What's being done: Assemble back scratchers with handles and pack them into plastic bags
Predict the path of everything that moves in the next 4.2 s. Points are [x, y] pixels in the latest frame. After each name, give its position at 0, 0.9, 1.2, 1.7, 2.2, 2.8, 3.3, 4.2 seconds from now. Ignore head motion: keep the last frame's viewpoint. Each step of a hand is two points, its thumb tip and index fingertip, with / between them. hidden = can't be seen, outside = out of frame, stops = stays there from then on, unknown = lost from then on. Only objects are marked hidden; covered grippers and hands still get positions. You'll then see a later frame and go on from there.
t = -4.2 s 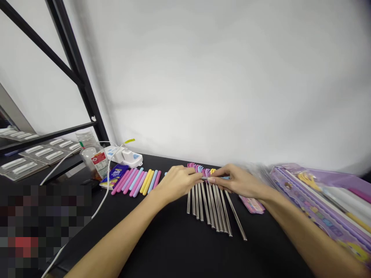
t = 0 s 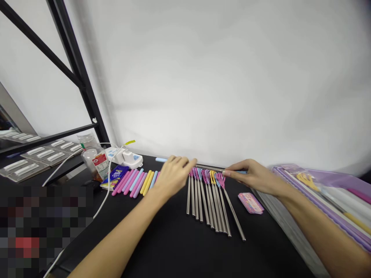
blue telescopic back scratcher: [202, 166] [189, 163] [174, 170] [180, 164] [183, 173] [204, 179] [223, 181] [226, 178]
left hand: [189, 168]/[196, 164] [180, 162]/[182, 164] [194, 168]/[198, 165] [182, 162]/[184, 162] [199, 172]/[199, 165] [212, 182]/[211, 178] [205, 181]/[216, 177] [205, 180]/[213, 174]
right hand: [223, 174]/[227, 182] [241, 175]/[242, 181] [236, 180]/[235, 180] [255, 178]/[262, 182] [234, 181]/[236, 184] [229, 193]/[229, 191] [231, 188]/[232, 187] [289, 187]/[295, 189]

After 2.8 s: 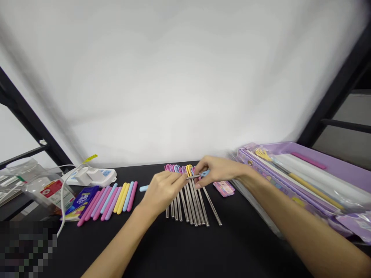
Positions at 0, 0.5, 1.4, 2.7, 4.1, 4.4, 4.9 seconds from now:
blue telescopic back scratcher: [176, 181] [193, 177] [199, 172] [177, 180] [173, 175] [173, 171] [181, 165]
clear plastic bag: hidden hidden [247, 158] [198, 167] [204, 153] [197, 157] [194, 154]
left hand: [184, 181]/[184, 177] [177, 182]/[187, 175] [179, 181]/[187, 172] [173, 185]/[177, 183] [169, 179]/[172, 177] [171, 176]/[173, 167] [173, 177]/[175, 163]
right hand: [198, 189]/[200, 186] [200, 182]/[203, 181] [250, 166]/[254, 167] [197, 152]/[200, 156] [193, 151]/[197, 156] [187, 154]/[189, 157] [186, 154]/[186, 159]

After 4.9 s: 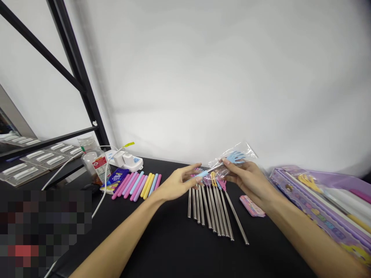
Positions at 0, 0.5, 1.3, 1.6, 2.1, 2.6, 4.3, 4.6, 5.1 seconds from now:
blue telescopic back scratcher: [213, 168] [221, 165] [228, 159] [231, 160] [230, 165] [225, 167] [213, 235] stops
clear plastic bag: [231, 161] [234, 154] [236, 152] [238, 153] [233, 162] [228, 162] [213, 235] stops
left hand: [205, 178]/[206, 164] [207, 177]/[205, 178] [213, 185]/[214, 186] [212, 183]/[203, 194] [218, 191]/[215, 193] [210, 179]/[203, 173] [208, 193]/[207, 168] stops
right hand: [223, 159]/[219, 163] [218, 163]/[215, 166] [216, 170]/[212, 172] [224, 158]/[220, 162] [224, 161]/[218, 164] [218, 170]/[214, 172] [274, 222]/[243, 194] [276, 222]/[246, 196] [271, 223]/[248, 196]

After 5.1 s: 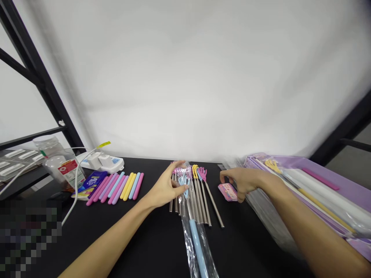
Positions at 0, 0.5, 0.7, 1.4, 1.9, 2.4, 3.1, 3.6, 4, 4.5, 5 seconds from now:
blue telescopic back scratcher: [194, 226] [194, 225] [193, 225] [194, 230] [192, 236] [190, 236] [190, 232] [189, 232] [190, 229] [191, 227] [249, 181]
clear plastic bag: [194, 226] [194, 225] [193, 225] [194, 226] [192, 227] [190, 227] [190, 224] [189, 224] [191, 224] [191, 222] [245, 177]
pink label card: [228, 192] [229, 189] [229, 187] [188, 171] [190, 171] [195, 162] [199, 166] [200, 172] [197, 172] [191, 166] [225, 135]
left hand: [189, 186]/[187, 162] [190, 187]/[185, 163] [190, 186]/[186, 163] [193, 192]/[190, 164] [197, 199]/[194, 163] [196, 199]/[190, 158] [196, 195]/[188, 156] [197, 196]/[189, 158] [196, 192]/[190, 157] [194, 186]/[187, 156] [226, 149]/[219, 138]
right hand: [243, 206]/[225, 185] [241, 200]/[226, 184] [240, 197]/[228, 182] [195, 174]/[192, 170] [193, 169]/[197, 171] [197, 161]/[200, 162] [198, 170]/[200, 158] [197, 169]/[199, 166] [198, 166]/[201, 164] [194, 164]/[204, 158] [240, 175]/[242, 170]

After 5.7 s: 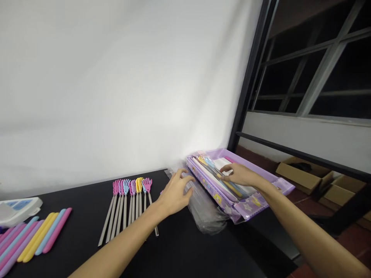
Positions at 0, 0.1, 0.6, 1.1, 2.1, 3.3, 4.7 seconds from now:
metal rod with pink claw: [151, 207] [151, 207] [151, 207] [152, 213] [130, 203] [133, 162] [123, 188]
pink handle grip: [58, 229] [58, 229] [58, 229] [58, 229] [57, 240] [88, 203] [95, 204]
left hand: [193, 188]/[197, 182] [191, 188]/[197, 182] [176, 186]/[183, 183] [111, 195]/[121, 191] [86, 219]/[99, 209] [102, 197]/[112, 191] [106, 202]/[113, 196]
right hand: [222, 178]/[220, 172] [223, 175]/[220, 172] [205, 162]/[204, 161] [148, 207]/[146, 204] [121, 194]/[126, 196] [125, 162]/[132, 160] [116, 190]/[124, 194]

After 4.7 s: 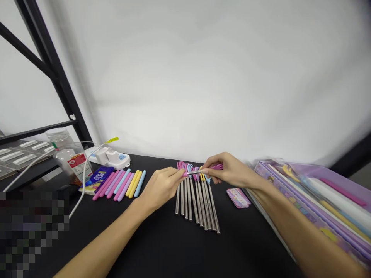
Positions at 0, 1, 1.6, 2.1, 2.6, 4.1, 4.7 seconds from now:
metal rod with pink claw: [202, 171] [203, 162] [194, 162] [201, 154] [218, 151] [228, 153] [229, 157]
pink handle grip: [179, 176] [153, 160] [124, 166] [133, 154] [137, 139] [159, 146] [167, 152]
left hand: [186, 177]/[188, 174] [177, 165]/[178, 163] [173, 163]/[173, 164] [215, 154]/[210, 156] [204, 149]/[200, 152] [193, 151]/[191, 155] [202, 158]/[200, 158]
right hand: [201, 170]/[203, 176] [216, 165]/[222, 168] [230, 155]/[236, 164] [247, 138]/[252, 155] [263, 151]/[274, 163] [236, 147]/[245, 162] [229, 148]/[237, 165]

